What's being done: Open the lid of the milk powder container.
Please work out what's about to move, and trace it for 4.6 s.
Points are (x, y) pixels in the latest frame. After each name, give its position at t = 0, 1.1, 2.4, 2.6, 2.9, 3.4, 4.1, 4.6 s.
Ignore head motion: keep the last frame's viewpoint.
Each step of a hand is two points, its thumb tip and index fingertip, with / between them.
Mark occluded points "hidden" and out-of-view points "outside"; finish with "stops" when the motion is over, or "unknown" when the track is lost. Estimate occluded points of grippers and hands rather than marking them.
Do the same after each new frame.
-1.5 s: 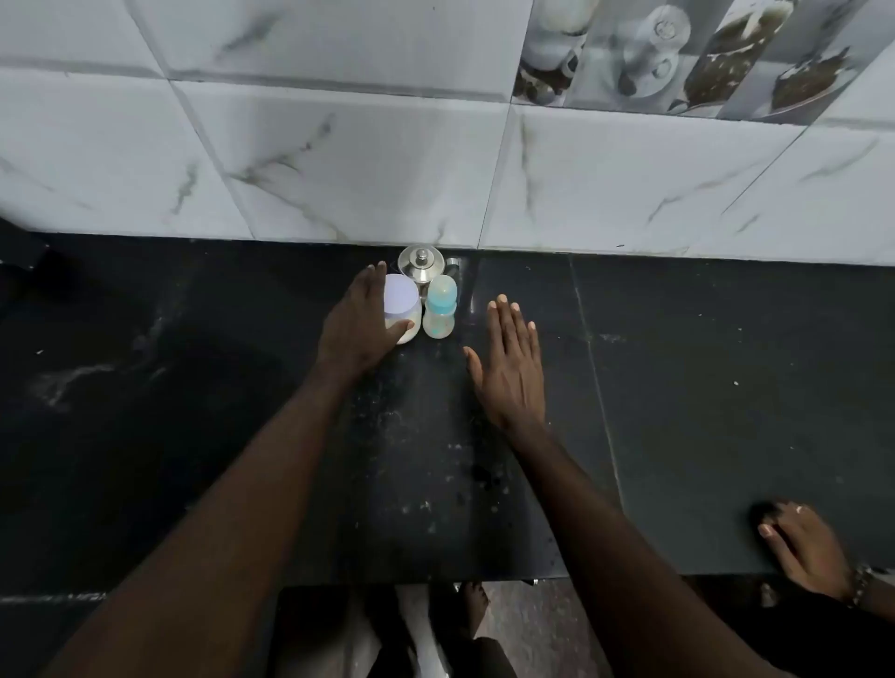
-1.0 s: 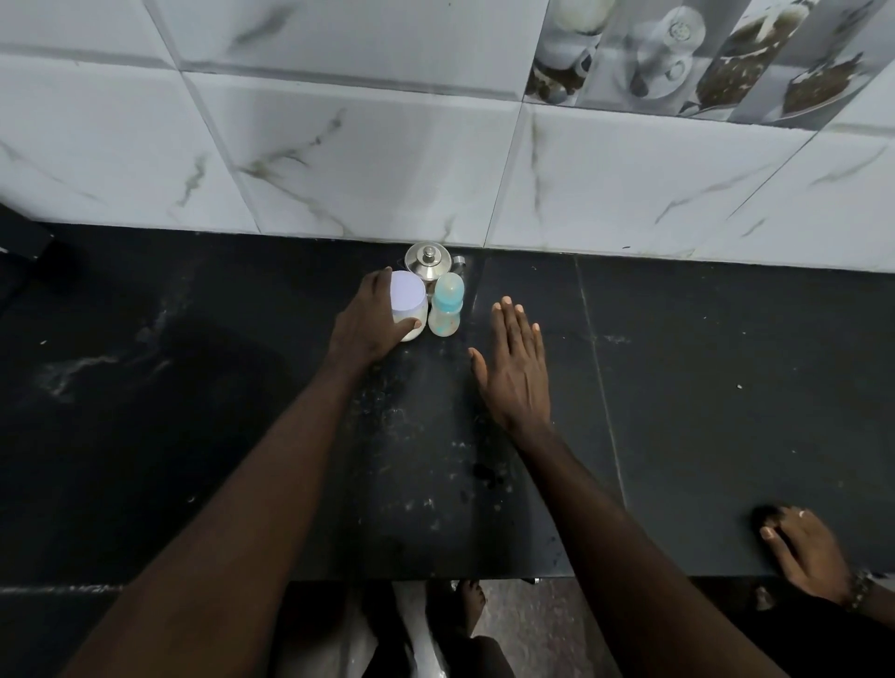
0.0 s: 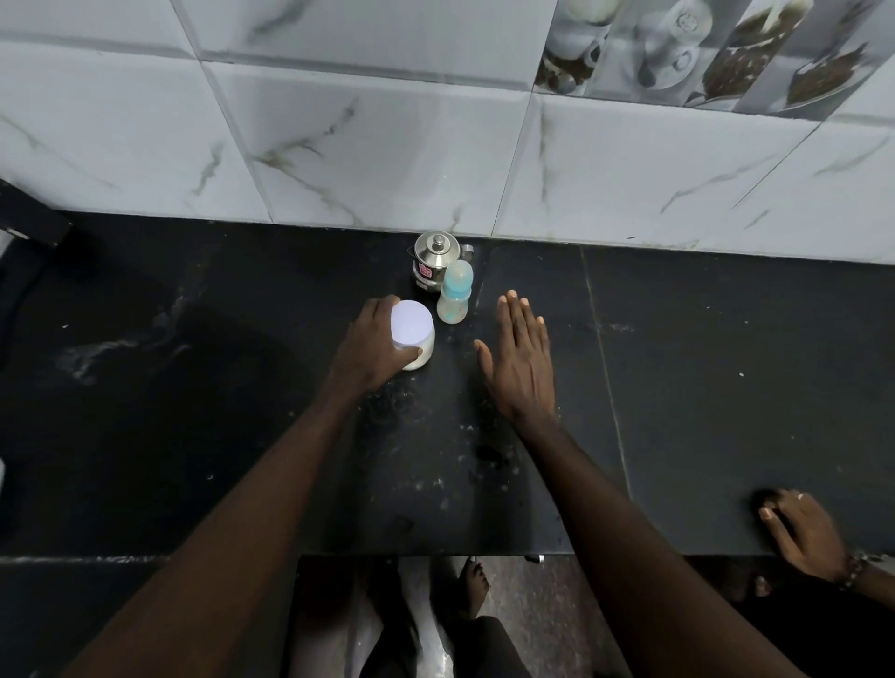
clear jar of milk powder: (414, 344) (418, 407) (420, 413) (420, 412) (421, 415) stops
lavender jar lid: (410, 322) (413, 388) (414, 395) (414, 394) (414, 397) stops
left hand: (420, 356)/(395, 303) (423, 423)/(399, 362) (421, 424)/(406, 363) (418, 424)/(406, 363) (416, 427)/(409, 368) (415, 428)/(408, 373) (420, 432)/(421, 369) (414, 431)/(428, 365)
right hand: (484, 343)/(511, 302) (480, 401)/(501, 359) (404, 438)/(435, 377) (399, 435)/(432, 376) (400, 432)/(428, 382) (405, 431)/(428, 388) (409, 429)/(427, 391) (401, 431)/(429, 385)

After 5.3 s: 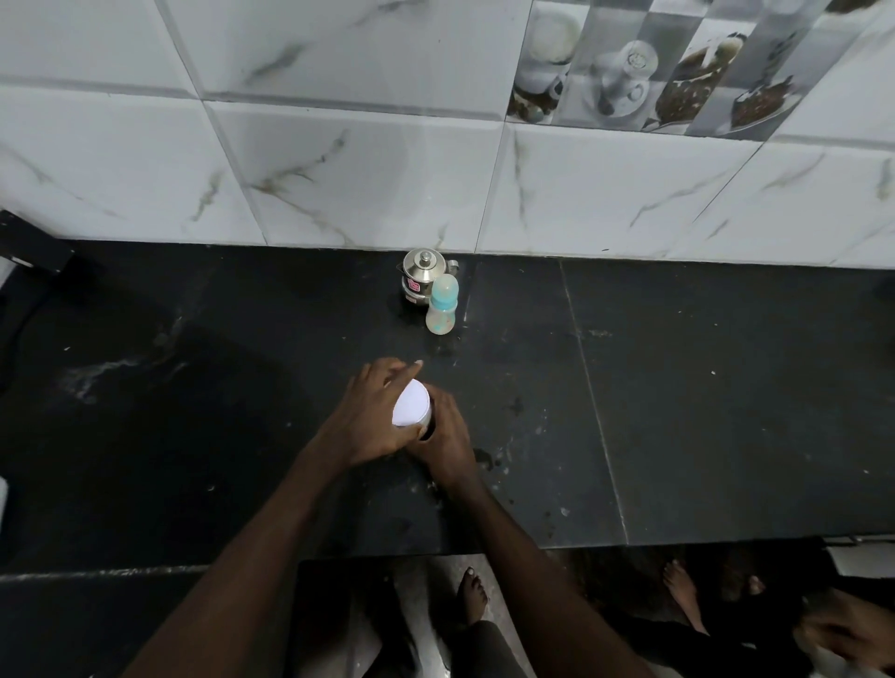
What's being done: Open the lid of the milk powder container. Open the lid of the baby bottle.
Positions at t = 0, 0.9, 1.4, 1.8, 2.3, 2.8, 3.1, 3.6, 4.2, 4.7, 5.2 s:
clear jar of milk powder: (417, 422) (410, 417) (405, 414) (404, 409) (404, 407) (402, 396) stops
lavender jar lid: (408, 403) (422, 402) (389, 356) (344, 418) (353, 426) (365, 414) stops
clear baby bottle: (441, 320) (441, 320) (441, 320) (441, 320) (441, 320) (441, 320) (441, 320) (441, 315) (444, 324) (458, 371) (466, 408)
teal baby bottle cap: (445, 292) (445, 292) (445, 292) (445, 292) (445, 292) (445, 292) (445, 292) (446, 288) (450, 299) (465, 348) (476, 389)
left hand: (415, 431)/(417, 366) (439, 421)/(426, 374) (412, 369)/(381, 341) (360, 439)/(333, 426) (367, 455)/(332, 414) (393, 436)/(386, 371) (368, 427)/(370, 380) (360, 412)/(364, 395) (366, 407)/(365, 391) (367, 390)/(364, 375) (376, 365)/(375, 344)
right hand: (396, 432)/(421, 390) (401, 424)/(419, 385) (391, 439)/(409, 391) (394, 446)/(415, 393) (395, 446)/(416, 391) (457, 436)/(456, 377) (469, 368)/(480, 333) (443, 325)/(457, 290) (443, 324)/(454, 300) (458, 372)/(468, 347) (469, 413)/(477, 385)

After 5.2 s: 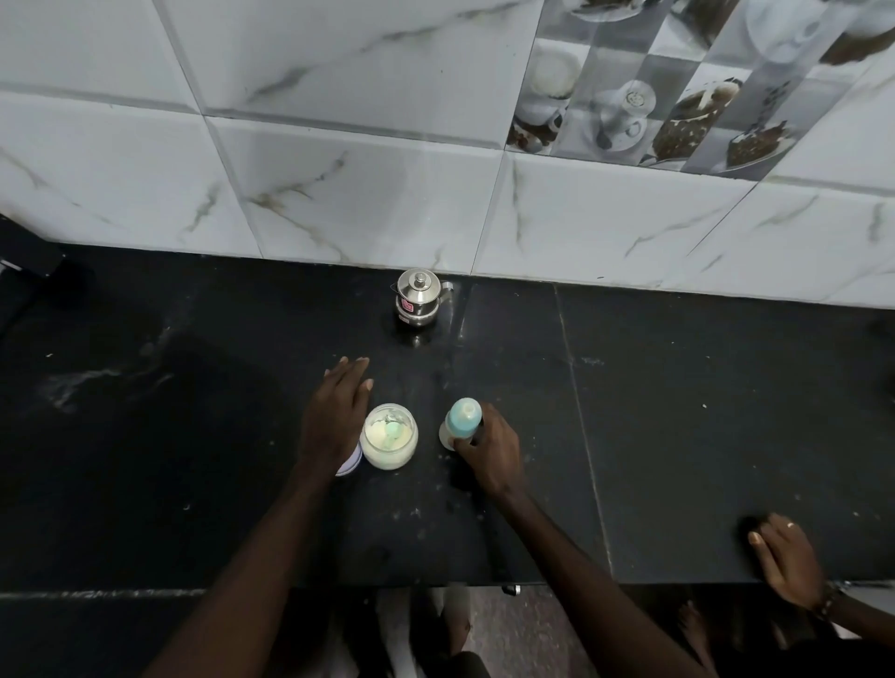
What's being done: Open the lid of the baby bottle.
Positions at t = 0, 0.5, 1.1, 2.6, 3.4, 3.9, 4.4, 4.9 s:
teal baby bottle cap: (464, 417) (463, 426) (463, 427) (466, 424) (467, 423) (470, 418) (509, 427) (515, 435)
left hand: (364, 386)/(364, 365) (449, 439)/(459, 380) (461, 431)/(453, 398) (461, 440)/(452, 417) (459, 441)/(458, 413) (458, 442)/(454, 412) (460, 444)/(465, 413) (462, 440)/(466, 409)
right hand: (456, 440)/(466, 411) (448, 451)/(462, 419) (450, 437)/(462, 411) (467, 440)/(462, 410) (463, 444)/(479, 370) (466, 439)/(465, 406) (504, 444)/(517, 421) (509, 453)/(523, 433)

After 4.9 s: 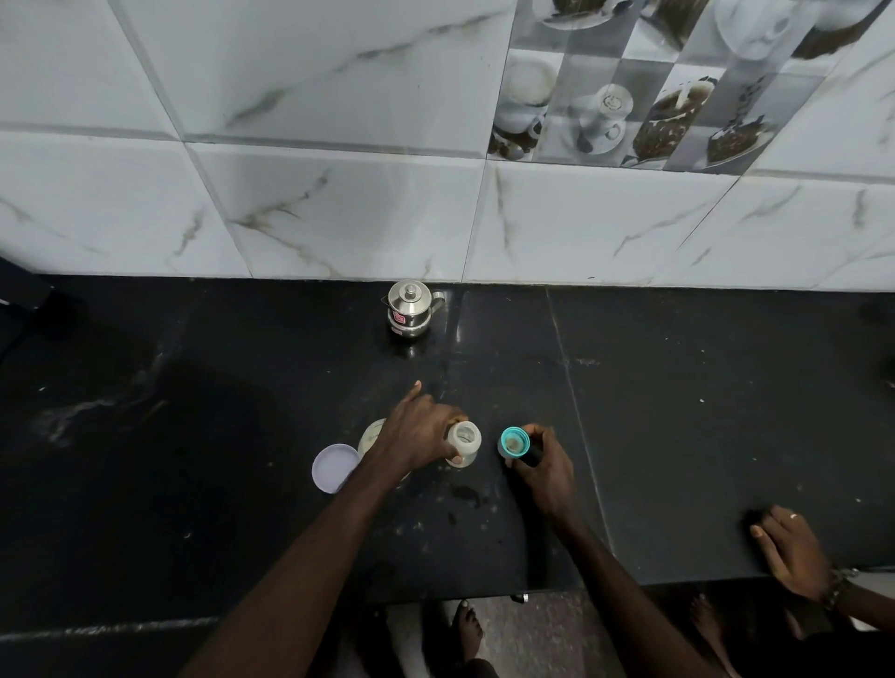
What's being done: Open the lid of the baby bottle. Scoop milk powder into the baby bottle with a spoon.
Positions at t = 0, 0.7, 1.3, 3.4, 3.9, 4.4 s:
left hand: (460, 451)/(463, 419) (456, 460)/(457, 407) (391, 511)/(376, 415) unknown
right hand: (508, 461)/(521, 440) (532, 467)/(545, 418) (469, 437)/(463, 416) unknown

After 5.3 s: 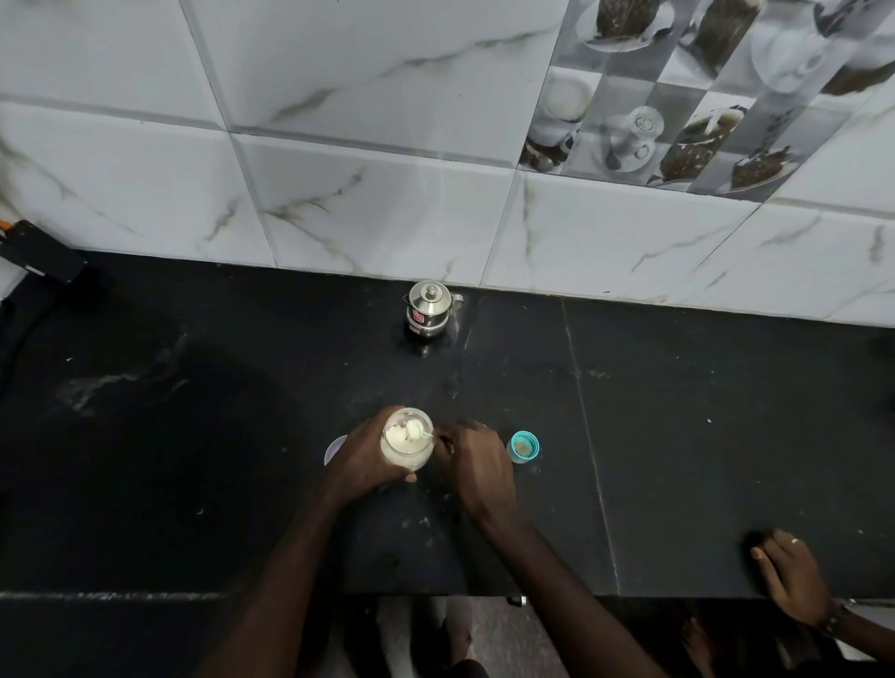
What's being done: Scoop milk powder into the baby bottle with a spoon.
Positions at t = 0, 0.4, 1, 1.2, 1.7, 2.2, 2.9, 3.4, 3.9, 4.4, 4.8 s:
small plastic scoop: (421, 431) (423, 431) (495, 435) (494, 435) (493, 435) (492, 434) (490, 434) (487, 435) (464, 426) hidden hidden
left hand: (411, 477)/(412, 437) (419, 483)/(416, 420) (421, 481)/(407, 407) (421, 479)/(409, 408) (421, 478)/(411, 411) (421, 477)/(413, 411) (420, 478)/(411, 412) (422, 480)/(411, 411) (421, 480)/(413, 412) (402, 439)/(403, 418) unknown
right hand: (437, 440)/(443, 446) (441, 443)/(436, 441) (515, 447)/(510, 449) (511, 447)/(506, 451) (507, 450)/(508, 452) (505, 452)/(509, 449) (506, 454)/(512, 462) (506, 466)/(511, 469) (485, 445)/(479, 447) (405, 432)/(400, 432) unknown

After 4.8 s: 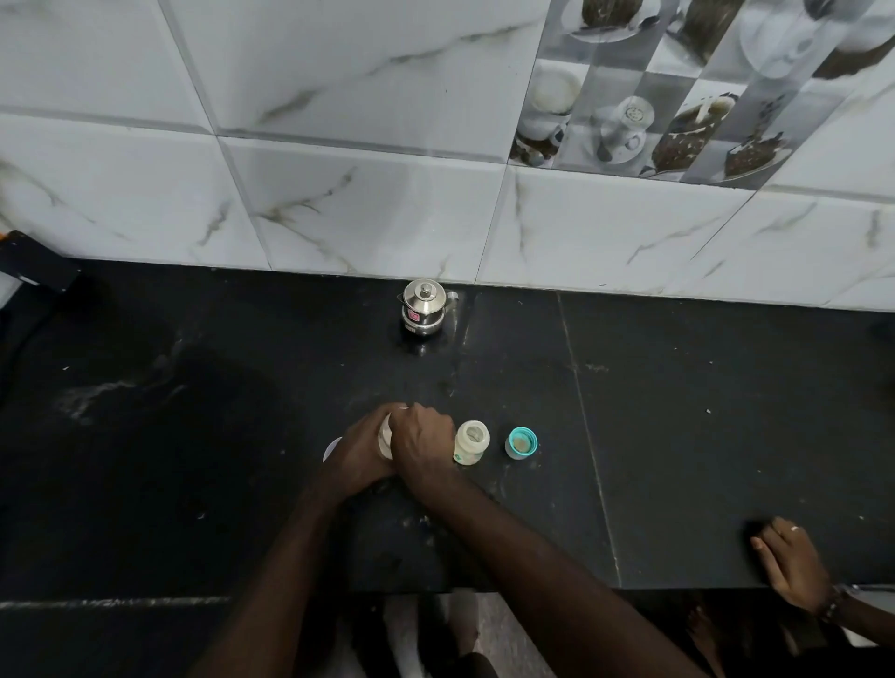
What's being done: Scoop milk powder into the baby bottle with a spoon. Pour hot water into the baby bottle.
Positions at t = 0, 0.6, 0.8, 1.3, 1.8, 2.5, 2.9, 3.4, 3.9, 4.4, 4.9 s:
small steel kettle: (424, 306) (424, 306) (424, 306) (424, 306) (424, 306) (425, 300) (432, 311) (476, 341) (501, 371) (502, 386) (498, 390)

